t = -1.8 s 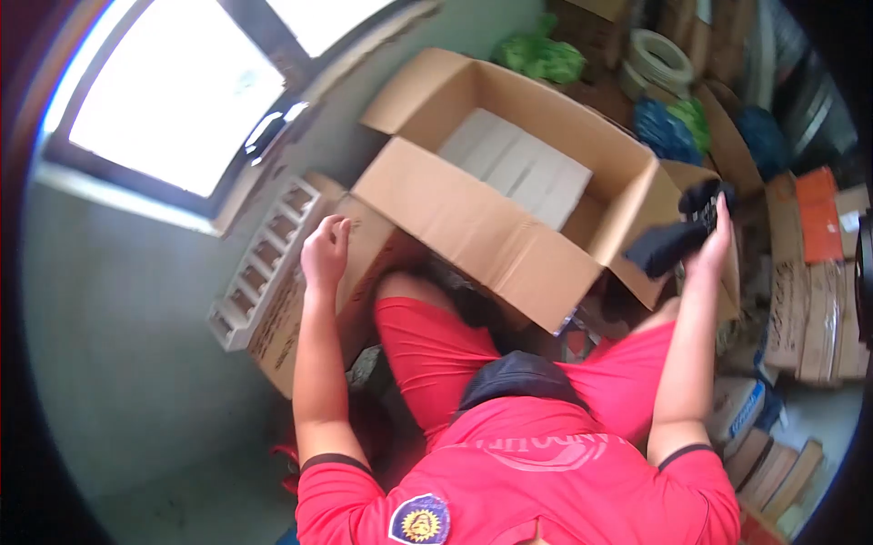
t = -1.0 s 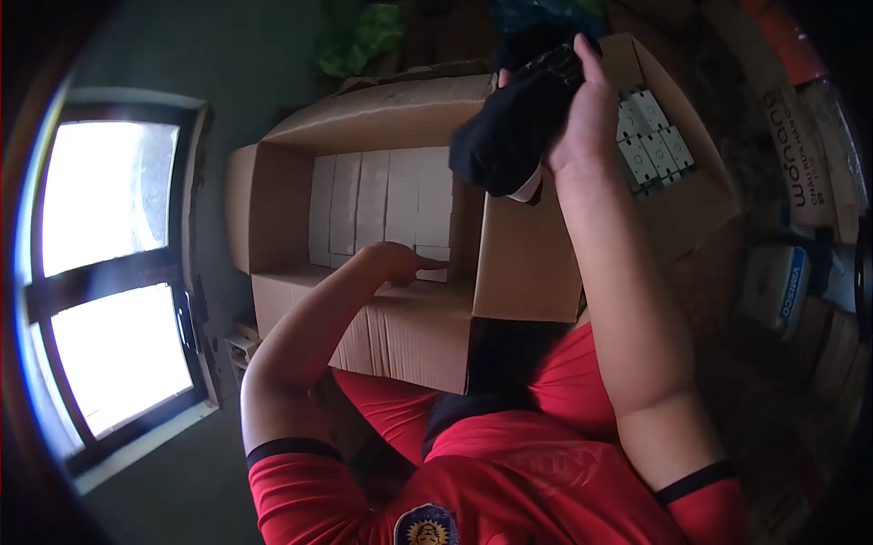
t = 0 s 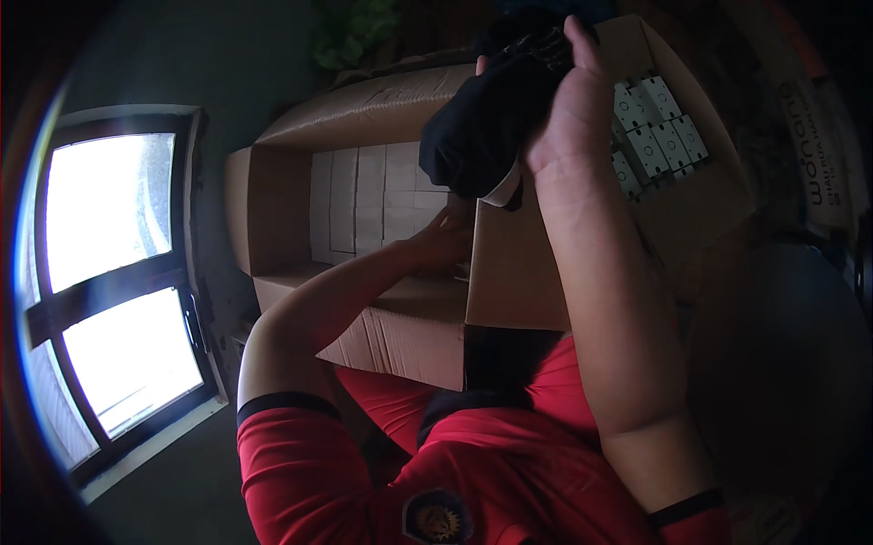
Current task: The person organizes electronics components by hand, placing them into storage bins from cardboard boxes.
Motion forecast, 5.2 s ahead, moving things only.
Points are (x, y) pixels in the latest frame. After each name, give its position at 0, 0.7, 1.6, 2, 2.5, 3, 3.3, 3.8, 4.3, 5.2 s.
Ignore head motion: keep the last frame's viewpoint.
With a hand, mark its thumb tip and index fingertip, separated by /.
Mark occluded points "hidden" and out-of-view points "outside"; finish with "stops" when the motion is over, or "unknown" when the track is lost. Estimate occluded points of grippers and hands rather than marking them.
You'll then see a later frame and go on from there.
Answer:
black cloth with pale stripe: (491, 120) (339, 258) (339, 489) (350, 455) (353, 450) (309, 488) (374, 418) (331, 456) (353, 409) (351, 411)
white plastic electrical box: (449, 249) (306, 337) (375, 481) (361, 438) (374, 446) (322, 424) (321, 430) (308, 376) (359, 439) (357, 400)
left hand: (458, 265)/(478, 250) (242, 347)/(290, 334) (273, 446)/(350, 432) (259, 406)/(324, 418) (284, 403)/(351, 418) (234, 409)/(288, 413) (255, 427)/(298, 421) (269, 385)/(277, 374) (331, 435)/(332, 397) (308, 391)/(334, 360)
right hand: (574, 10)/(539, 17) (349, 235)/(329, 237) (367, 513)/(315, 472) (340, 468)/(321, 430) (341, 472)/(347, 425) (354, 511)/(271, 469) (354, 430)/(340, 398) (337, 466)/(298, 443) (352, 437)/(315, 382) (334, 421)/(317, 386)

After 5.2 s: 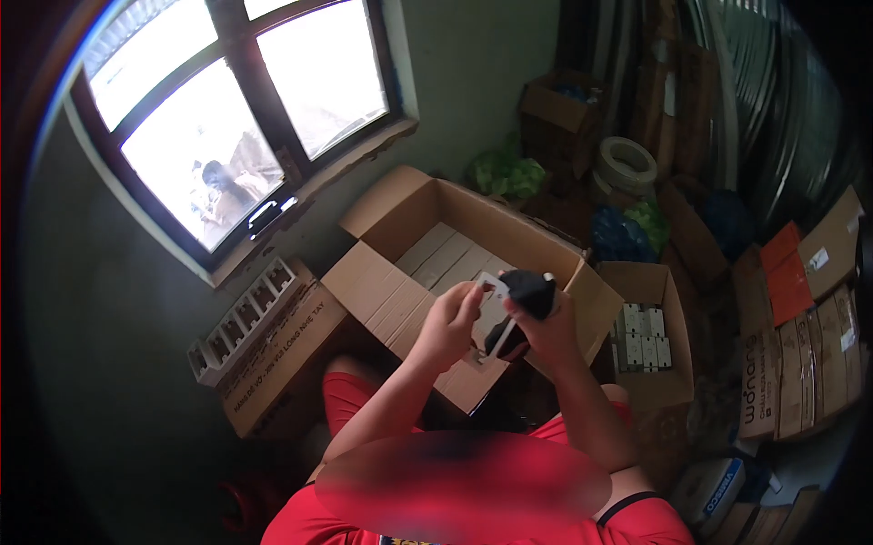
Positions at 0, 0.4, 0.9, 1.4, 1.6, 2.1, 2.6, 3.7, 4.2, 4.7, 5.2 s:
black cloth with pale stripe: (524, 302) (485, 313) (547, 303) (524, 305) (556, 297) (492, 324) (489, 335) (551, 337) (588, 350) (574, 350) (571, 347)
white plastic electrical box: (491, 320) (460, 283) (504, 331) (497, 313) (512, 340) (457, 309) (448, 349) (286, 335) (205, 349) stops
left hand: (480, 290)/(489, 295) (435, 255)/(458, 268) (494, 297)/(499, 323) (489, 287)/(497, 305) (499, 310)/(504, 330) (447, 308)/(454, 295) (468, 354)/(440, 319) (322, 356)/(307, 314) (226, 370)/(221, 340) (223, 365)/(219, 331) (222, 362)/(219, 329)
right hand: (508, 302)/(511, 283) (479, 338)/(495, 285) (541, 295)/(529, 288) (511, 309)/(533, 271) (554, 282)/(544, 276) (483, 307)/(483, 300) (497, 307)/(487, 299) (588, 300)/(553, 306) (627, 318)/(599, 320) (611, 317)/(584, 321) (604, 314)/(580, 317)

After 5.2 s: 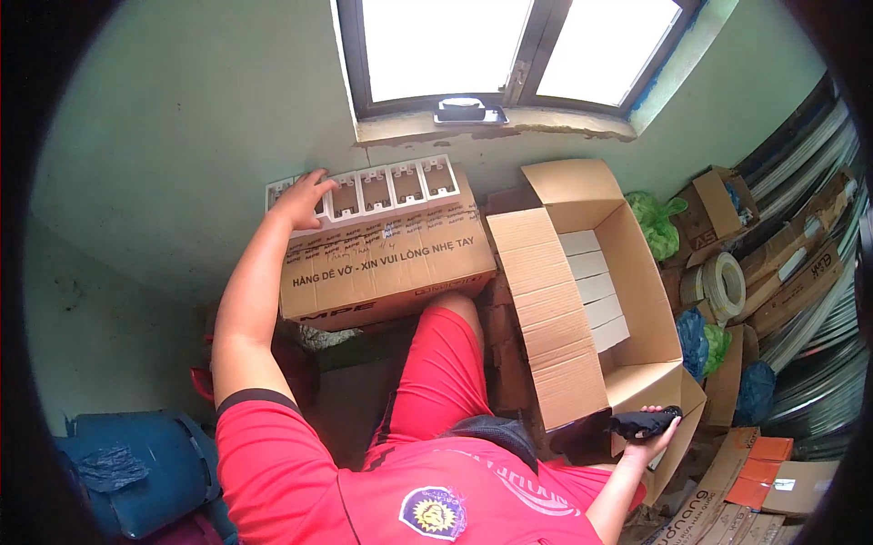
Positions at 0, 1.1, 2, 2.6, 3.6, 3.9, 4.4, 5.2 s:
black cloth with pale stripe: (642, 424) (665, 421) (659, 424) (659, 424) (655, 423) (657, 424) (657, 426) (667, 421)
right hand: (680, 418)/(664, 408) (692, 439)/(685, 416) (688, 438)/(684, 422) (689, 438)/(684, 424) (688, 433)/(681, 420) (685, 431)/(676, 419) (690, 432)/(682, 417) (696, 432)/(688, 411)

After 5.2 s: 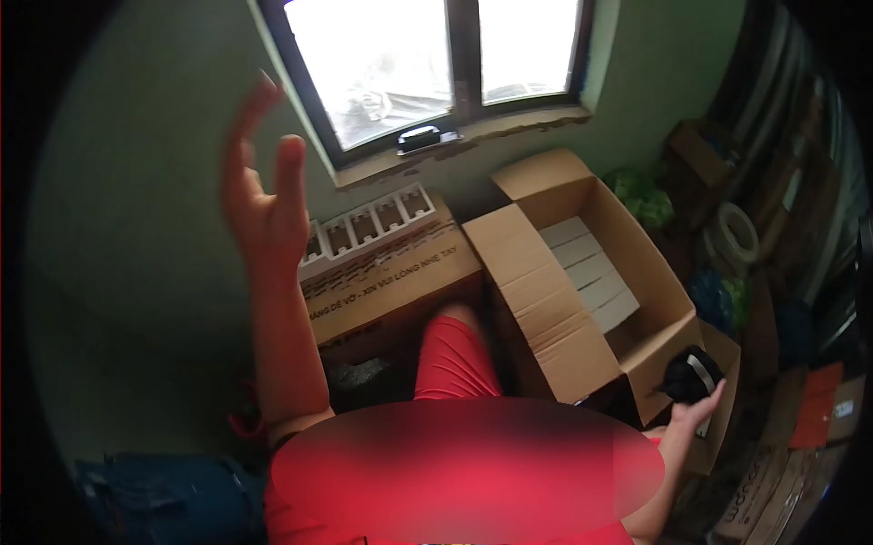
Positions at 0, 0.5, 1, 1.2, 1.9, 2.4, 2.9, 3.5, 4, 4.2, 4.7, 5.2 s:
black cloth with pale stripe: (690, 375) (686, 377) (685, 377) (687, 377) (729, 331) (741, 326) (734, 315) (735, 313) (738, 308) (716, 294) (676, 301) (695, 319)
white plastic electrical box: hidden hidden hidden hidden (595, 331) (595, 331) (604, 336) (604, 334) (669, 317) (680, 272) (648, 268) (627, 318)
left hand: (297, 157)/(264, 113) (310, 271)/(272, 240) (308, 268)/(272, 236) (307, 271)/(273, 241) (609, 324)/(607, 322) (583, 336)/(592, 346) (601, 354)/(613, 363) (602, 351)/(614, 358) (650, 324)/(675, 290) (677, 295)/(662, 223) (645, 300)/(629, 261) (629, 298)/(632, 291)
right hand: (724, 377)/(710, 359) (720, 376)/(706, 359) (718, 376)/(703, 358) (717, 374)/(703, 357) (755, 344)/(757, 314) (769, 336)/(768, 318) (762, 327)/(756, 306) (760, 327)/(754, 305) (765, 319)/(751, 292) (741, 298)/(720, 273) (699, 307)/(671, 280) (719, 313)/(700, 287)

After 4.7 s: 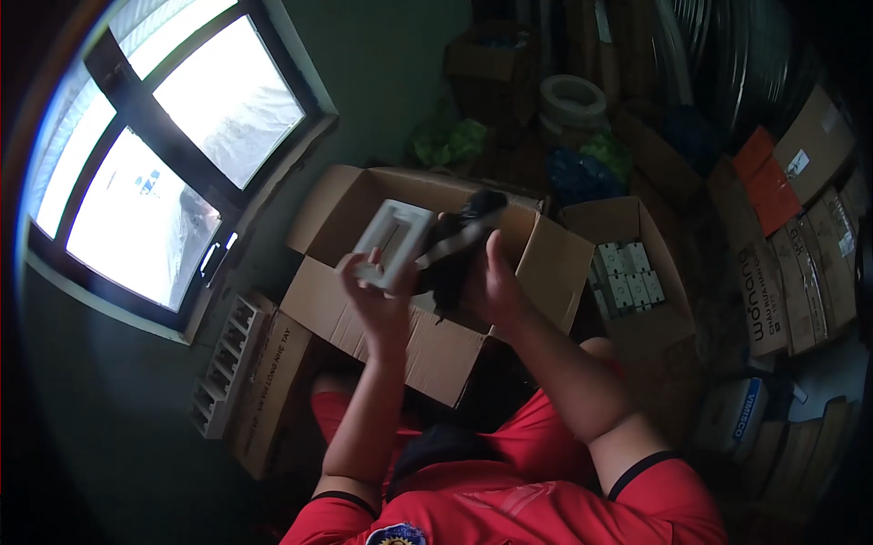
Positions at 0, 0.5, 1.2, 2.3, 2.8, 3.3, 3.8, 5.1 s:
black cloth with pale stripe: (454, 248) (485, 251) (453, 260) (429, 305) (450, 284) (452, 276) (457, 271) (472, 288)
white plastic electrical box: (393, 245) (408, 309) (435, 322) (402, 305) (407, 302) (437, 330) (415, 274) (444, 323)
left hand: (417, 274)/(372, 254) (392, 290)/(402, 275) (420, 291)/(423, 271) (407, 287)/(409, 262) (401, 285)/(391, 256) (422, 289)/(432, 278) (393, 253)/(410, 250) (446, 304)/(441, 272)
right hand: (481, 235)/(441, 228) (503, 225)/(474, 210) (455, 239)/(446, 251) (449, 287)/(429, 273) (445, 287)/(467, 215) (442, 291)/(443, 273) (452, 287)/(452, 227) (461, 305)/(449, 268)

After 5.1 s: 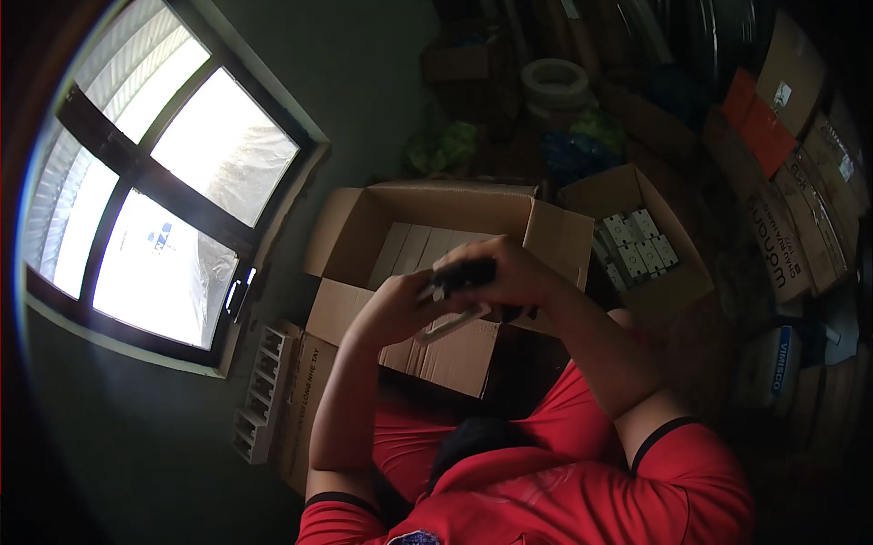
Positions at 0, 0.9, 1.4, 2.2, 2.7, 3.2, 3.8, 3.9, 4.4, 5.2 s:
black cloth with pale stripe: (468, 278) (462, 293) (429, 286) (463, 271) (438, 304) (470, 275) (461, 289) (453, 295) (442, 301) (443, 304)
white plastic electrical box: (449, 315) (428, 318) (386, 256) (411, 265) (369, 321) (252, 408) stops
left hand: (447, 297)/(440, 269) (422, 287)/(428, 284) (367, 258)/(390, 249) (426, 262)/(365, 256) (387, 348)/(355, 302) (271, 425)/(255, 392) (263, 425)/(248, 390) stops
right hand: (460, 295)/(443, 263) (456, 324)/(430, 258) (426, 322)/(416, 253) (439, 254)/(444, 240) (424, 275)/(425, 274) (461, 240)/(456, 233) (446, 263)/(445, 255) (440, 269)/(439, 262) (429, 282)/(430, 275) (427, 287)/(428, 278)

